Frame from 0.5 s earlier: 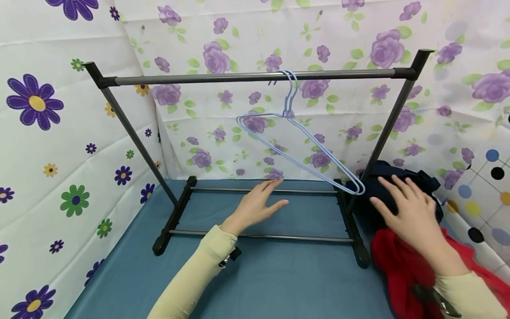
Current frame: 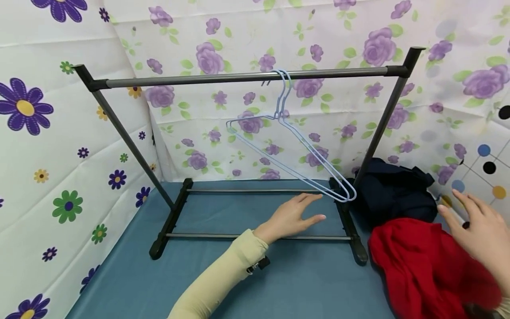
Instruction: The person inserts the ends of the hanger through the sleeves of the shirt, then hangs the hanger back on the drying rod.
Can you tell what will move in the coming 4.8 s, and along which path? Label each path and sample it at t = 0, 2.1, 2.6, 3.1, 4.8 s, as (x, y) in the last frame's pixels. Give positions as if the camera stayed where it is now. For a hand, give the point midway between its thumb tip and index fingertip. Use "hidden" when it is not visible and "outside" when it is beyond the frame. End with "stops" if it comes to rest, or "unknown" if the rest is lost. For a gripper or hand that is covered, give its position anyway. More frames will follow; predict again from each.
red shirt: (422, 266) (415, 264) (412, 264) (407, 247) (327, 241)
left hand: (318, 206) (398, 258) (394, 256) (390, 237) (311, 236)

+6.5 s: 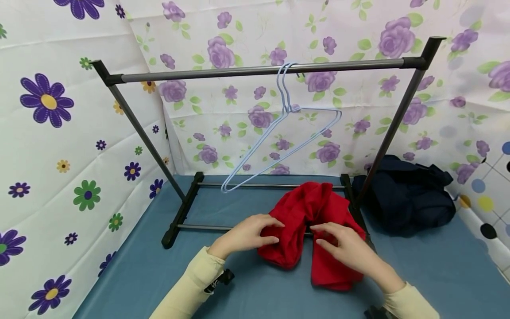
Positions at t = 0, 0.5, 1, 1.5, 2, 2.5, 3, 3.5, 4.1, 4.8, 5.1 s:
red shirt: (315, 226) (309, 226) (306, 225) (311, 216) (317, 212) (312, 215) (313, 233) (313, 240) (307, 249) (302, 261) (304, 259)
light blue wire hanger: (285, 136) (285, 136) (285, 136) (285, 136) (294, 145) (291, 147) (304, 139) stops
left hand: (276, 231) (263, 238) (253, 228) (249, 202) (247, 183) (230, 187) (259, 203) (271, 226) (248, 223) (260, 248) (263, 246)
right hand: (309, 232) (296, 237) (299, 238) (320, 208) (346, 187) (339, 190) (336, 209) (332, 240) (327, 225) (304, 259) (300, 288)

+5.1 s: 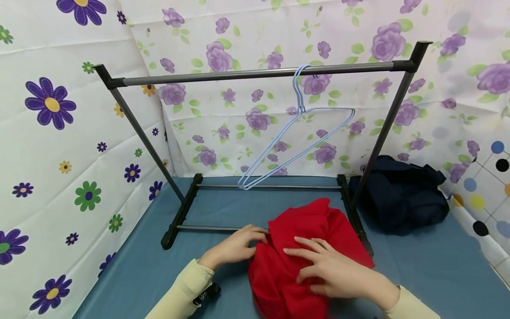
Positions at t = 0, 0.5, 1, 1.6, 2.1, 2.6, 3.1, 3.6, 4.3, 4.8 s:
red shirt: (301, 257) (296, 255) (312, 235) (315, 238) (315, 260) (313, 260) (313, 260) (313, 259) stops
left hand: (261, 245) (252, 221) (224, 204) (240, 205) (251, 225) (256, 217) (279, 221) (283, 225) (278, 213) (266, 208)
right hand: (298, 285) (331, 235) (396, 184) (391, 183) (372, 210) (367, 211) (325, 205) (302, 206) (324, 205) (335, 195)

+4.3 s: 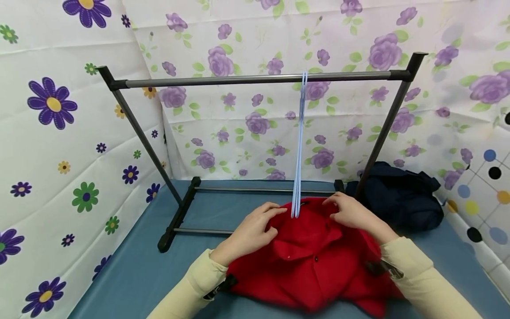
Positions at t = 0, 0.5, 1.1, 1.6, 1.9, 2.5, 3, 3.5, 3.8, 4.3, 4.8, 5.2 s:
red shirt: (312, 261) (310, 259) (300, 256) (302, 257) (303, 251) (297, 240) (296, 239) (297, 247) (298, 247) (300, 250) (298, 254) (299, 257)
light blue wire hanger: (300, 152) (300, 152) (300, 152) (300, 152) (300, 152) (300, 152) (300, 152) (300, 152) (300, 152) (300, 152) (306, 143) (301, 143)
left hand: (277, 216) (266, 210) (248, 211) (250, 218) (249, 209) (247, 205) (243, 197) (242, 197) (245, 196) (248, 197) (250, 201) (249, 204)
right hand: (322, 209) (333, 199) (325, 203) (338, 208) (338, 203) (333, 201) (327, 202) (314, 205) (313, 202) (311, 171) (293, 126) (292, 124)

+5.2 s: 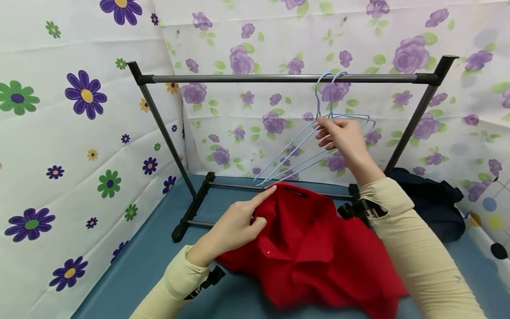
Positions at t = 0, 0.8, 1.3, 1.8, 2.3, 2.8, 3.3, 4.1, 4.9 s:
red shirt: (312, 257) (313, 254) (314, 252) (314, 251) (315, 250) (314, 249) (312, 248) (313, 243) (314, 251)
light blue wire hanger: (325, 142) (352, 145) (373, 143) (396, 160) (401, 177) (418, 184) (428, 192) (398, 203) (340, 212)
left hand: (264, 201) (266, 200) (269, 198) (271, 194) (272, 190) (271, 189) (269, 187) (272, 184) (308, 205)
right hand: (310, 124) (340, 119) (363, 123) (381, 145) (394, 168) (412, 180) (431, 175) (406, 191) (340, 200)

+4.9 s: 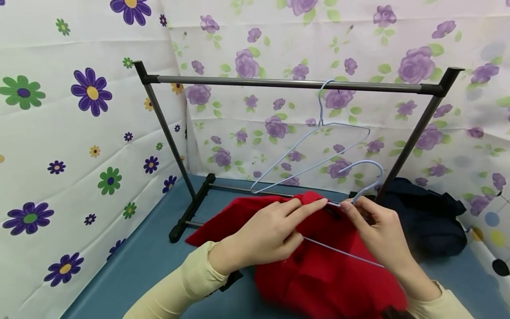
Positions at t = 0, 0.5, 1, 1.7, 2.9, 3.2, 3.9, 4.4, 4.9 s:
red shirt: (311, 261) (308, 257) (316, 255) (320, 258) (319, 260) (317, 257) (314, 248) (314, 245) (318, 242)
light blue wire hanger: (339, 226) (344, 226) (345, 226) (344, 226) (330, 229) (324, 224) (317, 206) (311, 203) (302, 207)
left hand: (307, 214) (310, 226) (286, 195) (305, 203) (307, 211) (300, 204) (290, 190) (283, 184) (273, 184)
right hand: (340, 210) (352, 205) (351, 207) (338, 201) (335, 201) (375, 186) (347, 216) (347, 217) (370, 210)

